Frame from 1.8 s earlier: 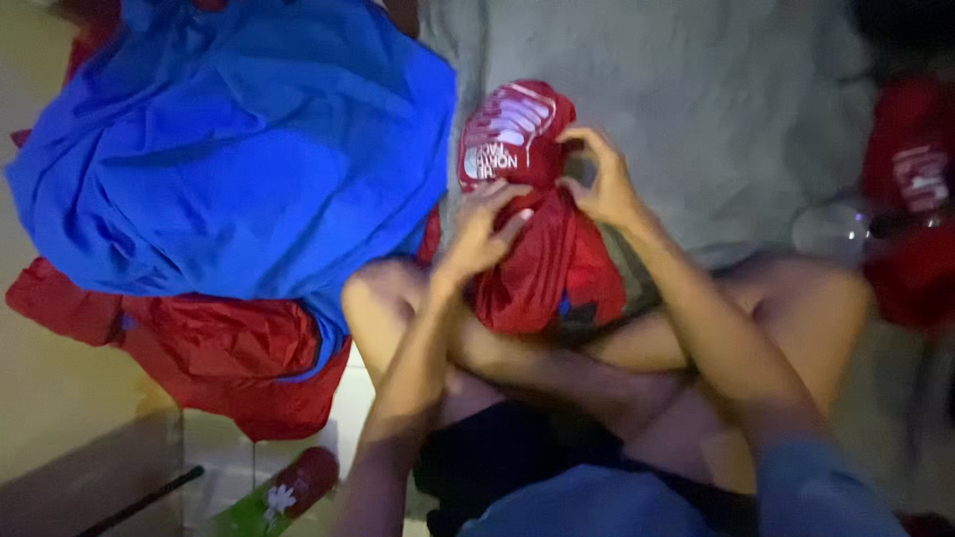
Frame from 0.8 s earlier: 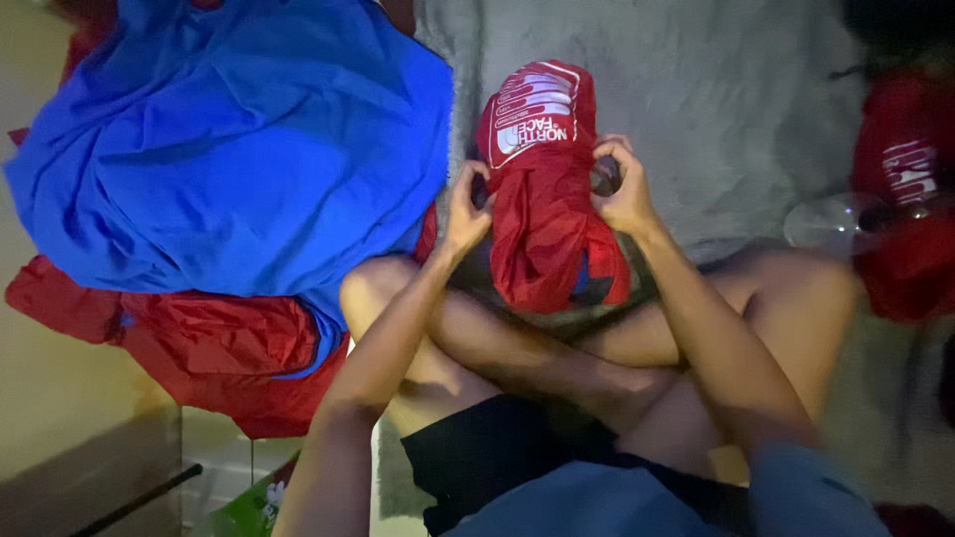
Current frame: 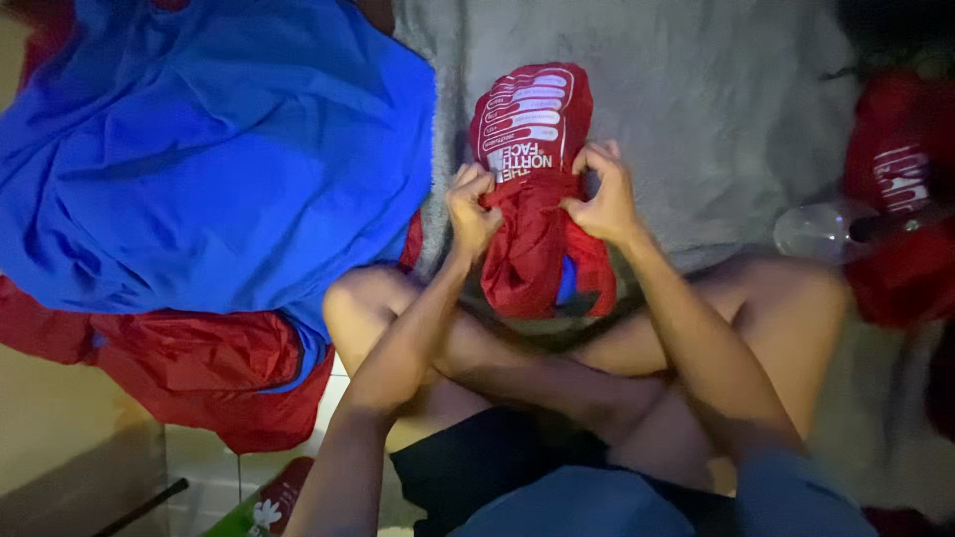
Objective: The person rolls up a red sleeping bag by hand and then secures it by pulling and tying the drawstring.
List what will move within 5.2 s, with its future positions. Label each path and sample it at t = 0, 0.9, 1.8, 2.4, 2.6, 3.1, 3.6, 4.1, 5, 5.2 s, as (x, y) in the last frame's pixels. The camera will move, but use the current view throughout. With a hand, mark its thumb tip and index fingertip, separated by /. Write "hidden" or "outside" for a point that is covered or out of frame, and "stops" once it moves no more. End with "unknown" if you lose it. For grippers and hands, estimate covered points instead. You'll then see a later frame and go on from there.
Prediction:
red sleeping bag with stuff sack: (536, 185) (565, 166) (581, 144) (566, 130) (571, 130) (555, 129) (547, 135) (540, 146) (572, 147) (575, 142)
left hand: (513, 188)/(494, 207) (501, 144)/(505, 119) (554, 134)/(529, 135) (546, 153)/(526, 139) (553, 142)/(537, 125) (527, 144)/(526, 157) (533, 182)/(525, 155) (502, 199)/(497, 185) (552, 178)/(537, 161) (580, 193)/(543, 166)
right hand: (556, 207)/(574, 179) (578, 154)/(588, 139) (585, 206)/(601, 175) (578, 182)/(596, 166) (579, 189)/(612, 140) (534, 238)/(566, 153) (525, 220)/(549, 160) (567, 186)/(590, 129) (615, 143)/(594, 138) (600, 160)/(593, 141)

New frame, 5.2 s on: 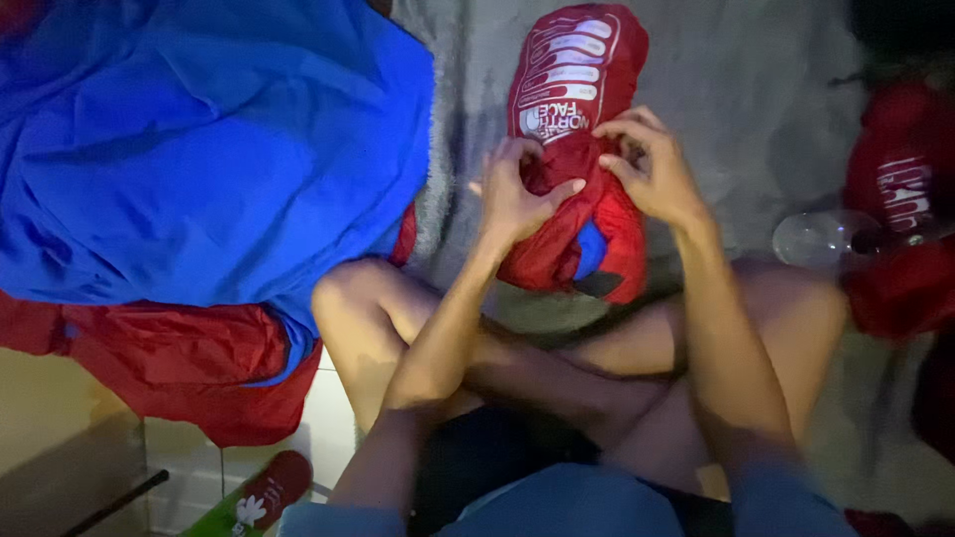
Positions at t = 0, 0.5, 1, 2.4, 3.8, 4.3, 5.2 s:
red sleeping bag with stuff sack: (576, 146) (559, 155) (547, 155) (565, 140) (573, 143) (550, 149) (564, 119)
left hand: (580, 199)/(542, 170) (537, 221)/(529, 218) (529, 215)/(538, 201) (558, 175)/(545, 164) (577, 234)/(554, 211) (539, 246)/(509, 230) (545, 261)/(523, 205)
right hand: (601, 165)/(594, 146) (588, 192)/(589, 182) (568, 208)/(584, 173) (560, 273)/(568, 171) (618, 225)/(625, 191) (569, 269)/(598, 221) (600, 249)/(609, 180)

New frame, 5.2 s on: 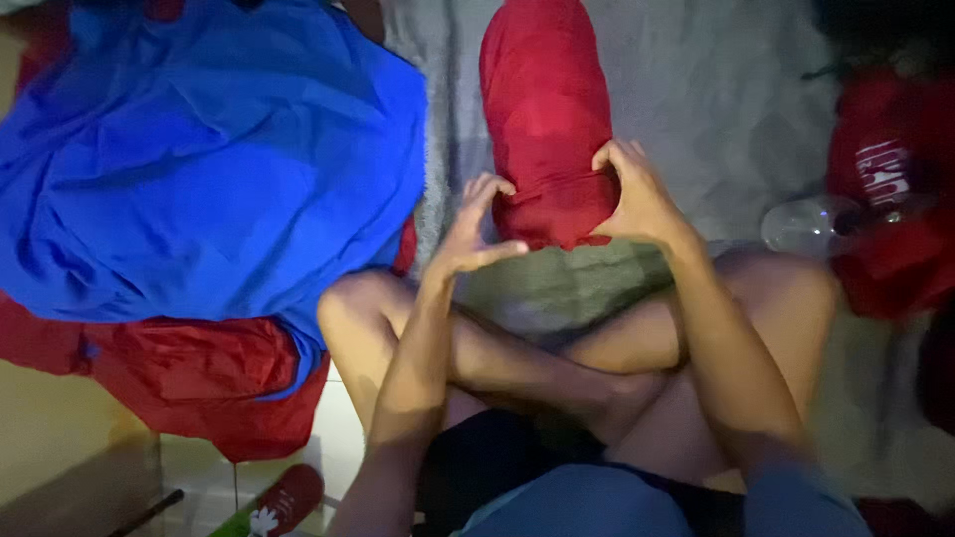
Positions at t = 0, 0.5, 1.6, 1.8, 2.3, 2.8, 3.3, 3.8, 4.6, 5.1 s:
red sleeping bag with stuff sack: (548, 122) (547, 122) (601, 122) (563, 112) (528, 108) (482, 123) (552, 111) (545, 120) (534, 118) (536, 120)
left hand: (538, 257)/(514, 205) (536, 221)/(518, 225) (560, 232)/(528, 207) (539, 219)/(503, 206) (510, 162)/(515, 156) (452, 186)/(455, 181) (540, 159)/(536, 161) (532, 193)/(524, 179) (561, 255)/(526, 194) (535, 245)/(535, 209)
right hand: (591, 244)/(594, 177) (591, 226)/(594, 190) (607, 174)/(623, 171) (590, 181)/(578, 145) (540, 188)/(572, 142) (521, 232)/(494, 176) (587, 226)/(548, 179) (522, 245)/(548, 168) (577, 248)/(572, 165) (590, 248)/(575, 168)

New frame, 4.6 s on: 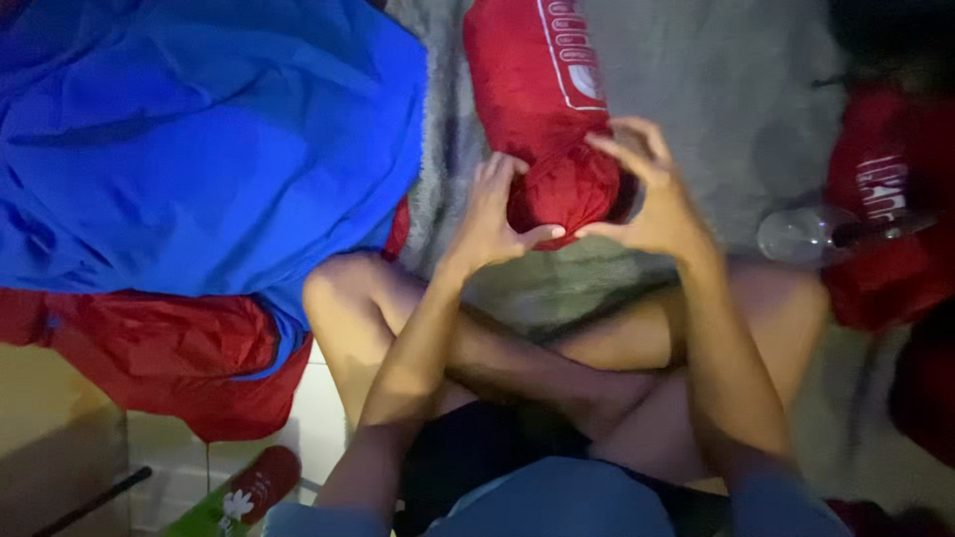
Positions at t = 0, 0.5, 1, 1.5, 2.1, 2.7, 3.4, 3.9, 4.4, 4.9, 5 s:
red sleeping bag with stuff sack: (545, 107) (544, 110) (558, 112) (560, 99) (569, 98) (573, 96) (555, 101) (556, 100) (545, 90) stops
left hand: (560, 252)/(529, 187) (532, 239)/(535, 202) (553, 242)/(548, 211) (527, 247)/(532, 200) (538, 247)/(535, 203) (538, 191)/(534, 200) (536, 190)/(507, 206) (512, 193)/(514, 161) (518, 174)/(520, 159) (517, 166)/(513, 172) (527, 165)/(517, 171)
right hand: (577, 247)/(580, 160) (590, 247)/(581, 163) (580, 269)/(590, 204) (571, 241)/(585, 199) (577, 211)/(594, 203) (576, 180)/(593, 198) (581, 194)/(613, 134) (535, 205)/(579, 154) (568, 201)/(540, 172) (541, 207)/(539, 161) (546, 201)/(554, 156)

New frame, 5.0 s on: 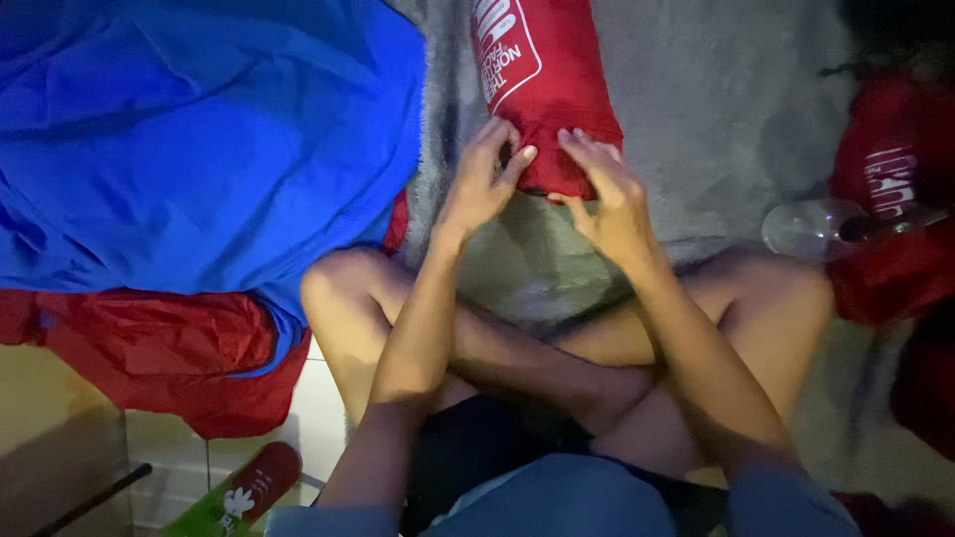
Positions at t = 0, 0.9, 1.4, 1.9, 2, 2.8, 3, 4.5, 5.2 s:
red sleeping bag with stuff sack: (545, 82) (535, 84) (532, 91) (525, 70) (526, 72) (548, 69) (534, 65) (566, 107) (570, 176)
left hand: (530, 157)/(520, 164) (541, 180)/(530, 173) (521, 169)/(514, 160) (512, 164)/(509, 166) (513, 160)/(508, 172) (519, 189)/(529, 133) (510, 174)/(516, 118) (513, 207)/(513, 198) (432, 132)/(438, 112)
right hand: (550, 195)/(559, 148) (579, 173)/(584, 144) (561, 157)/(583, 149) (531, 172)/(565, 167) (541, 162)/(571, 171) (567, 178)/(600, 147) (563, 161)/(585, 165) (549, 215)/(562, 223) (742, 102)/(669, 104)

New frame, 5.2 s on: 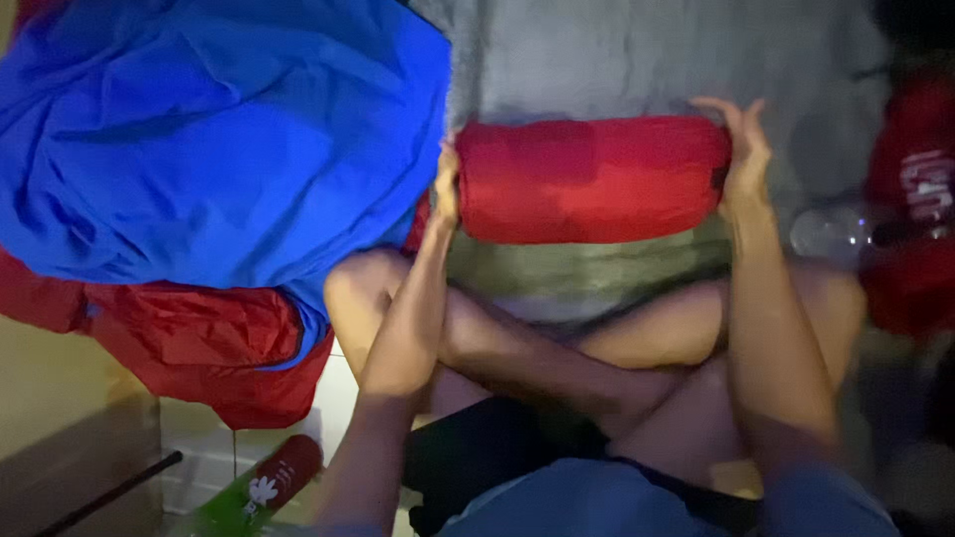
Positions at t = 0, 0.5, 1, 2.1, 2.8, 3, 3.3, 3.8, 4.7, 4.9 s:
red sleeping bag with stuff sack: (591, 180) (593, 188) (591, 180) (605, 135) (568, 69) (616, 114) (589, 135) (586, 90) (553, 96) (557, 84)
left hand: (456, 136)/(462, 118) (456, 131)/(500, 115) (467, 167)/(482, 176) (497, 137)/(514, 144) (537, 197)/(546, 176) (613, 237)/(645, 234) (592, 202)/(541, 137) (587, 209)/(536, 161) (592, 214)/(534, 161) (583, 183)/(570, 140)
right hand: (767, 107)/(692, 110) (775, 121)/(702, 102) (733, 125)/(734, 141) (675, 120)/(705, 130) (715, 86)/(722, 76) (718, 147)/(696, 121) (645, 185)/(670, 110) (582, 198)/(611, 172) (581, 207)/(581, 204) (578, 208)/(580, 208)

